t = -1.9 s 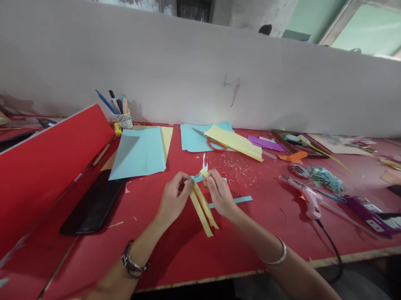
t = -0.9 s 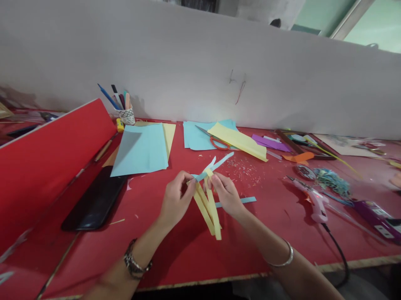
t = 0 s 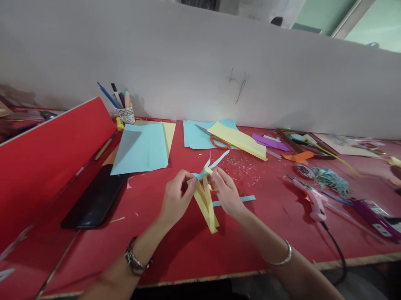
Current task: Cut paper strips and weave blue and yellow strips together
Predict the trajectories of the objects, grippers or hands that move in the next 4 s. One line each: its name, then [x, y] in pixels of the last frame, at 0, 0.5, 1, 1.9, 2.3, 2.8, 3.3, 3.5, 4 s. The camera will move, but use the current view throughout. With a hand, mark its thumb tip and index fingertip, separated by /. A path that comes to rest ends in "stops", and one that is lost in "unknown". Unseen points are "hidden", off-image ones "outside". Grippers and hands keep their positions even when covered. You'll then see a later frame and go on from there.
right hand: [213, 170]/[214, 183] [205, 175]/[208, 178] [203, 181]/[208, 183] [204, 176]/[201, 181] [202, 177]/[203, 185] [200, 180]/[200, 185] [200, 184]/[199, 187] [199, 183]/[199, 190] [200, 184]/[203, 185]

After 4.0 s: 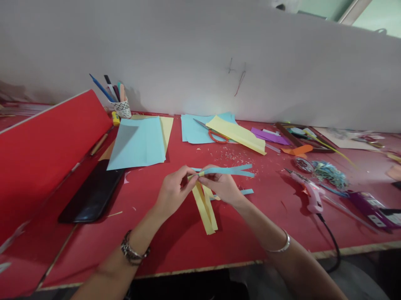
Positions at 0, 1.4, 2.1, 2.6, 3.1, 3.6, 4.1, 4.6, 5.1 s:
woven blue and yellow paper strips: [202, 191] [203, 192] [201, 185] [197, 178] [197, 187] [189, 209] [188, 215] stops
folded blue paper strip: [244, 192] [244, 192] [244, 192] [244, 192] [244, 192] [244, 192] [244, 192] [244, 192] [246, 205]
left hand: [197, 176]/[195, 181] [198, 178]/[196, 182] [193, 175]/[190, 180] [187, 169]/[185, 174] [184, 171]/[179, 179] [164, 200]/[163, 209] [160, 208]/[160, 216] [160, 207]/[162, 209] [162, 207]/[164, 210]
right hand: [197, 178]/[200, 178] [199, 178]/[201, 181] [198, 178]/[200, 187] [201, 173]/[205, 182] [204, 182]/[216, 189] [204, 205]/[208, 215] [203, 212]/[198, 205] [211, 209]/[199, 207] [244, 209]/[230, 193]

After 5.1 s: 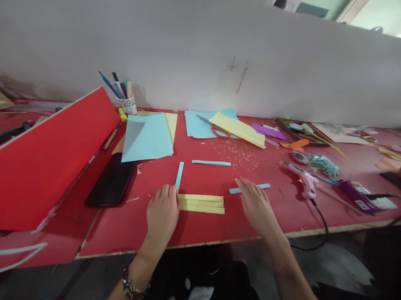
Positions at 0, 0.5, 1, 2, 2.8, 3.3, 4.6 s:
woven blue and yellow paper strips: [197, 203] [197, 200] [199, 201] [203, 195] stops
folded blue paper strip: [249, 188] [250, 192] [244, 182] [249, 182] [251, 186] [256, 188] [256, 188]
left hand: [173, 194]/[175, 197] [176, 206]/[179, 200] [177, 212]/[183, 197] [184, 203]/[186, 190] [187, 202]/[190, 183] [186, 201]/[188, 192] [186, 201]/[189, 187]
right hand: [246, 195]/[233, 182] [252, 192]/[241, 186] [246, 182]/[236, 180] [246, 185]/[240, 176] [249, 190]/[248, 183] [213, 188]/[205, 182] [218, 186]/[215, 189]

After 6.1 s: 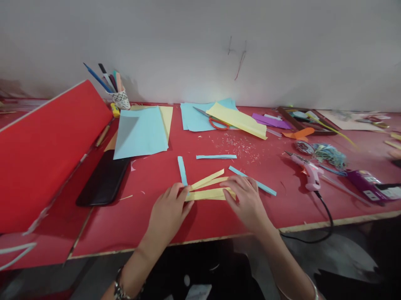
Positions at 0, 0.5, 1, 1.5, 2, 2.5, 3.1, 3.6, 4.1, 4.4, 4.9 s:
left hand: [187, 198]/[189, 188] [183, 218]/[188, 197] [181, 229]/[187, 203] stops
right hand: [227, 187]/[220, 187] [217, 197]/[211, 193] [215, 195]/[212, 203] [205, 197]/[202, 195] [211, 198]/[205, 197] [207, 195]/[201, 198] [205, 200]/[200, 188] [204, 197]/[199, 197] [197, 190]/[194, 183] [202, 196]/[193, 190] [204, 191]/[193, 190]

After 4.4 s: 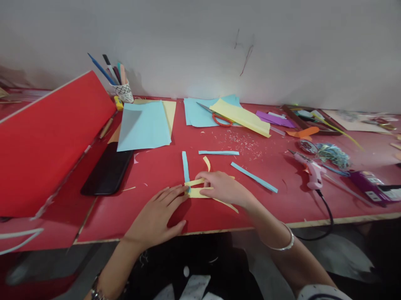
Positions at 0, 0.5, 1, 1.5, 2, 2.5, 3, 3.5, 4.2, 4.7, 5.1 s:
right hand: [204, 190]/[196, 184] [206, 185]/[196, 184] [227, 194]/[210, 181] [227, 195]/[217, 186] [223, 183]/[218, 184] [228, 188]/[223, 189] [229, 179]/[224, 181] [226, 193]/[228, 183] [229, 186]/[224, 185] [227, 178]/[219, 169] [203, 182]/[201, 182]

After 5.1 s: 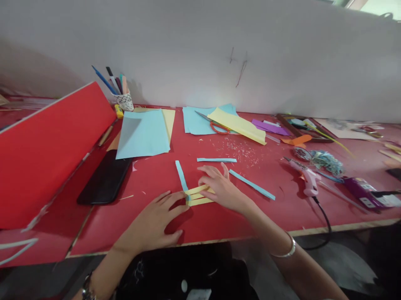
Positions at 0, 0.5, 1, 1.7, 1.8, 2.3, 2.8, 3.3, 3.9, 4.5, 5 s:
right hand: [202, 189]/[199, 190] [212, 185]/[216, 196] [216, 189]/[211, 188] [217, 183]/[214, 187] [217, 183]/[212, 187] [213, 175]/[207, 174] [195, 169]/[189, 169] [186, 165]/[181, 163] [204, 201]/[201, 196] [208, 206]/[208, 202] [219, 205]/[215, 204]

